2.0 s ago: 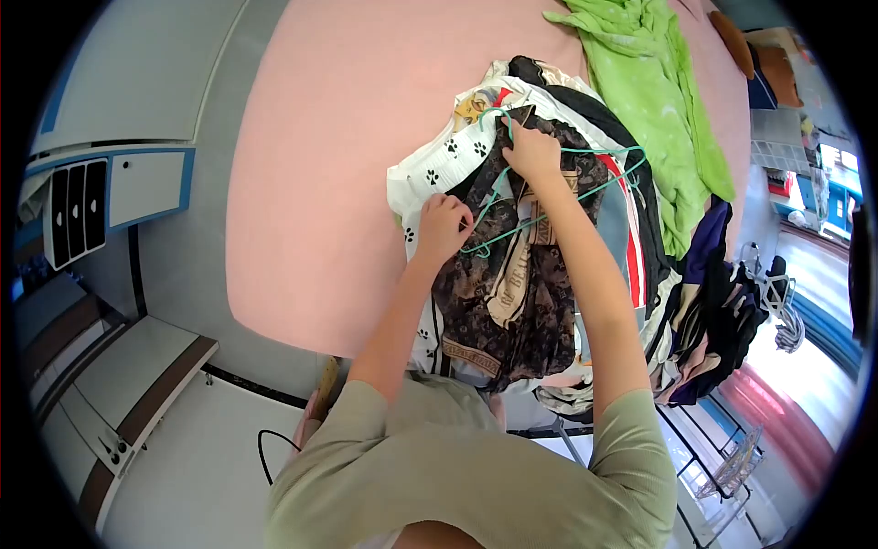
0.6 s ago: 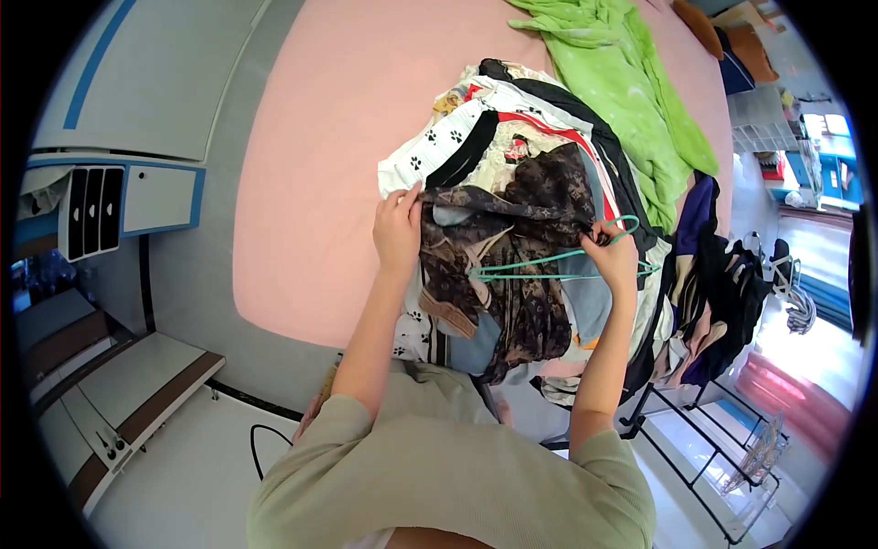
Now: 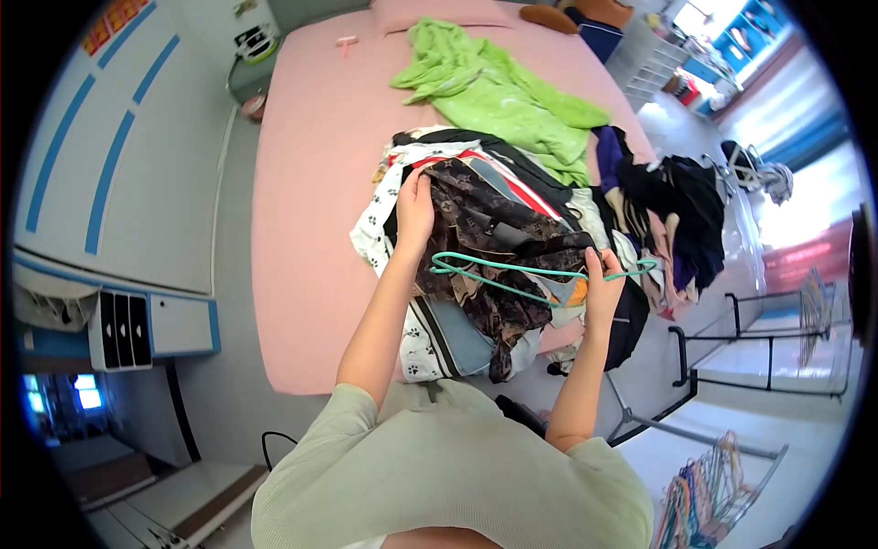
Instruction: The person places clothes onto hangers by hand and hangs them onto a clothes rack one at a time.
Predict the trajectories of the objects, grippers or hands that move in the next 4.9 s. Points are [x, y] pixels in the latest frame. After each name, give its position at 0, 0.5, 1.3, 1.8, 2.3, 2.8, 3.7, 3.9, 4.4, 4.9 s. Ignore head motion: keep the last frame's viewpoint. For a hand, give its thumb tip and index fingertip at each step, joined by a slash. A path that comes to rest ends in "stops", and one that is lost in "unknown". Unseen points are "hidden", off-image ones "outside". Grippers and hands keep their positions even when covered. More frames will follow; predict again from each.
dark brown patterned shirt: [497, 240] [567, 343] [545, 384] [564, 379] [605, 399] [640, 399] [664, 407] [664, 409] [662, 416] [667, 422]
mint green hanger: [535, 277] [610, 340] [601, 390] [634, 406] [680, 446] [709, 390] [707, 383] [698, 394] [698, 400] [710, 410]
left hand: [424, 175]/[434, 172] [570, 237]/[565, 237] [597, 340]/[591, 331] [637, 349]/[623, 345] [699, 399]/[686, 393] [705, 353]/[694, 354] [711, 350]/[696, 348] [705, 363]/[693, 359] [701, 374]/[696, 365] [713, 409]/[717, 397]
right hand: [590, 247]/[594, 271] [657, 342]/[647, 364] [644, 405]/[630, 421] [618, 405]/[605, 414] [620, 395]/[627, 386] [686, 424]/[693, 418] [712, 443]/[716, 430] [714, 449]/[719, 437] [721, 449]/[728, 439] [707, 428]/[709, 424]

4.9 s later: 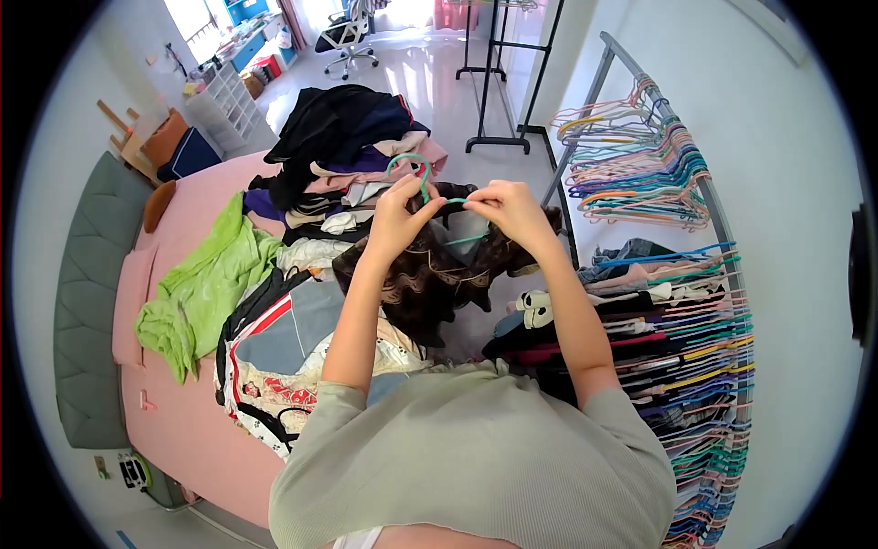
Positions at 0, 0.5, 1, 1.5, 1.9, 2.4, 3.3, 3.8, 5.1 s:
dark brown patterned shirt: [439, 274] [465, 259] [474, 261] [471, 258] [460, 241] [438, 283] [554, 261] [600, 241] [599, 259]
mint green hanger: [446, 206] [501, 160] [486, 183] [498, 181] [489, 171] [493, 212] [604, 212] [639, 216] [696, 257]
left hand: [442, 203]/[430, 195] [392, 220]/[375, 220] [422, 213]/[418, 198] [416, 205]/[416, 189] [480, 257]/[467, 217] [433, 265]/[440, 247] [540, 240]/[546, 228] [591, 232]/[599, 221] [629, 263]/[641, 260]
right hand: [471, 209]/[472, 201] [539, 162]/[545, 156] [526, 184]/[529, 179] [536, 202]/[524, 199] [488, 198]/[481, 181] [489, 222]/[480, 212] [606, 222]/[593, 207] [647, 212]/[638, 208] [658, 211]/[688, 216]

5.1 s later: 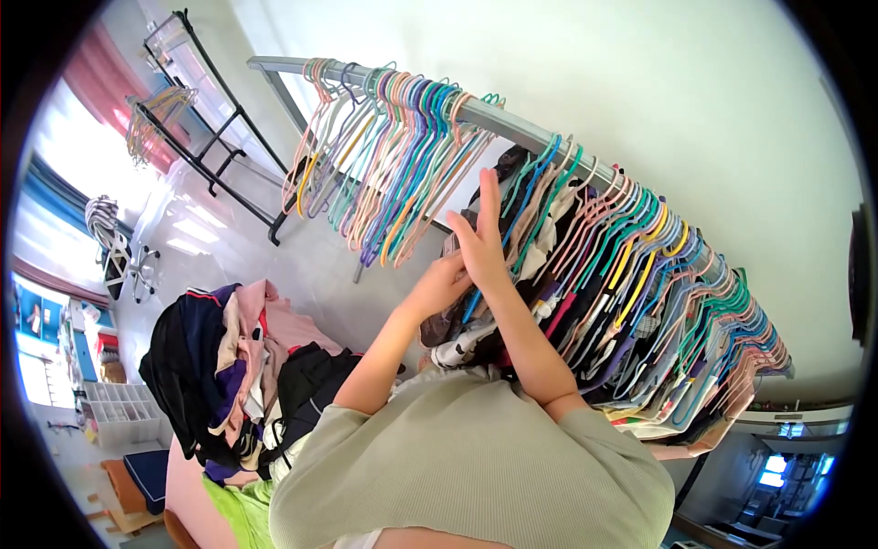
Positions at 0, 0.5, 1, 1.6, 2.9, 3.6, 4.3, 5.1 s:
cream and blue jersey with red lettering: [365, 548] [365, 548] [365, 548] [365, 548] [365, 548] [365, 548] outside [401, 543]
pink hanger: [446, 178] [444, 170] [445, 163] [419, 224] outside outside outside outside
left hand: [474, 275]/[482, 255] [433, 226]/[440, 202] [421, 211]/[422, 197] [358, 295]/[354, 287] outside outside outside outside
right hand: [450, 214]/[484, 172] [460, 164]/[460, 160] [464, 161]/[458, 147] [468, 240]/[428, 197] outside outside outside outside

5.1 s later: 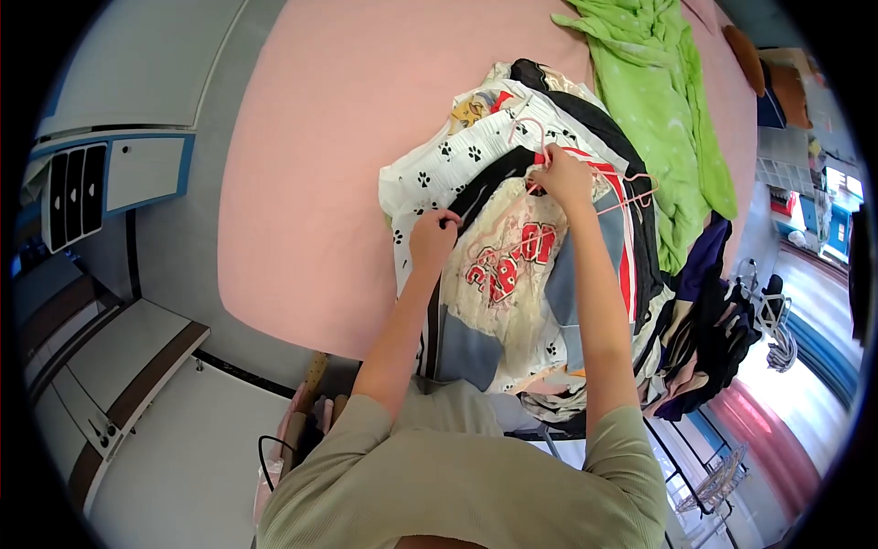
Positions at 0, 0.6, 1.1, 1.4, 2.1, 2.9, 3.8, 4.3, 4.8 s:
cream and blue jersey with red lettering: [510, 268] [522, 296] [559, 351] [569, 396] [532, 398] [527, 399] [520, 396] [524, 385] [554, 379]
pink hanger: [569, 192] [617, 331] [638, 471] [612, 536] [576, 526] [597, 535] [584, 528] [590, 501] [616, 516]
left hand: [447, 220]/[451, 212] [486, 334]/[516, 305] [603, 476]/[635, 462] [619, 535]/[632, 534] [570, 514]/[599, 514] [544, 522]/[585, 528] [544, 516]/[587, 521] [544, 518]/[578, 515] [570, 488]/[575, 482]
right hand: [537, 176]/[547, 160] [639, 305]/[648, 295] [662, 473]/[664, 475] [631, 542]/[630, 547] [592, 540]/[592, 538] [619, 540]/[620, 541] [592, 522]/[606, 515] [592, 495]/[603, 485] [629, 518]/[634, 509]

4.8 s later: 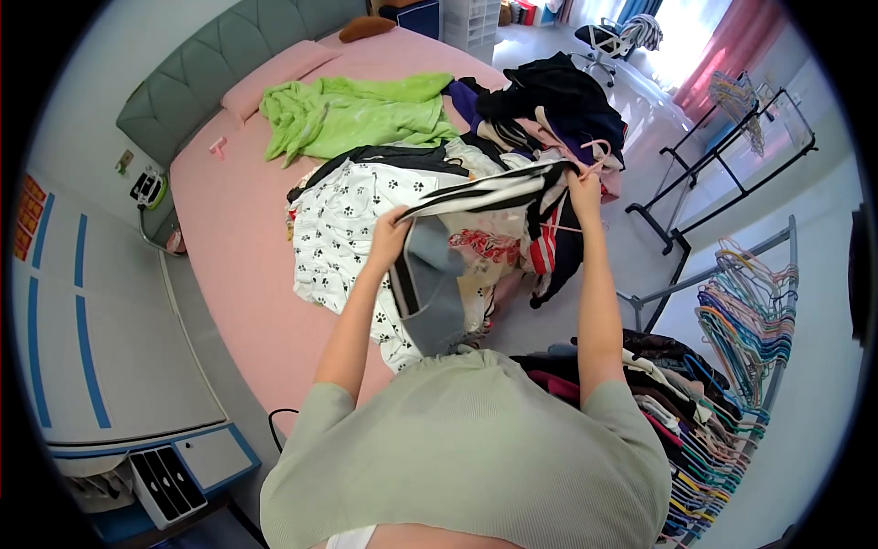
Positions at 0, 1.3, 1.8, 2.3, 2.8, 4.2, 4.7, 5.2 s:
cream and blue jersey with red lettering: [473, 247] [461, 258] [453, 264] [448, 257] [451, 260] [473, 258] [513, 265] [624, 256]
pink hanger: [569, 185] [539, 208] [505, 207] [492, 192] [479, 188] [502, 176] [616, 162] [735, 219]
left hand: [411, 218]/[414, 214] [427, 202]/[433, 186] [450, 217]/[454, 205] [436, 206]/[433, 201] [414, 208]/[415, 202] [446, 210]/[448, 203] [447, 166]/[431, 167] [597, 144]/[591, 141]
right hand: [565, 167]/[563, 165] [535, 195]/[537, 188] [501, 184]/[493, 183] [488, 241]/[504, 241] [543, 216]/[549, 212] [521, 206]/[524, 197] [635, 181]/[643, 178] [738, 240]/[738, 243]

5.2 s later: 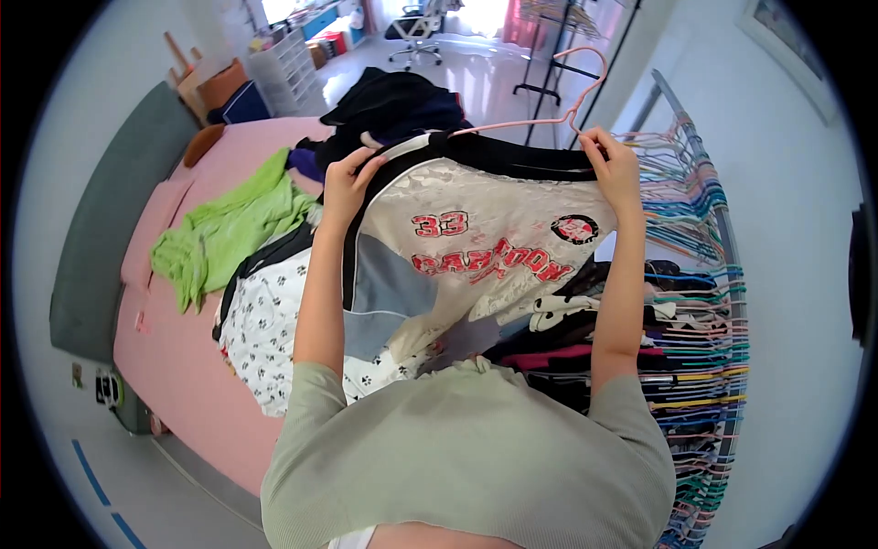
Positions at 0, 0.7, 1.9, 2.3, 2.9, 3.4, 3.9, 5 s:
cream and blue jersey with red lettering: [466, 240] [570, 203] [482, 197] [493, 190] [494, 205] [484, 206] [481, 204] [616, 230]
pink hanger: [565, 124] [625, 146] [538, 150] [549, 154] [568, 169] [568, 168] [554, 182] [685, 229]
left hand: [382, 159]/[378, 158] [526, 156]/[519, 130] [476, 177]/[485, 164] [466, 198]/[467, 162] [441, 183]/[441, 174] [432, 178]/[436, 180] [480, 189]/[485, 185] [608, 238]/[626, 233]
right hand: [580, 141]/[584, 143] [634, 165]/[634, 171] [532, 150]/[530, 154] [544, 154]/[541, 157] [563, 164]/[567, 163] [559, 164]/[564, 163] [543, 177]/[547, 178] [684, 227]/[687, 225]

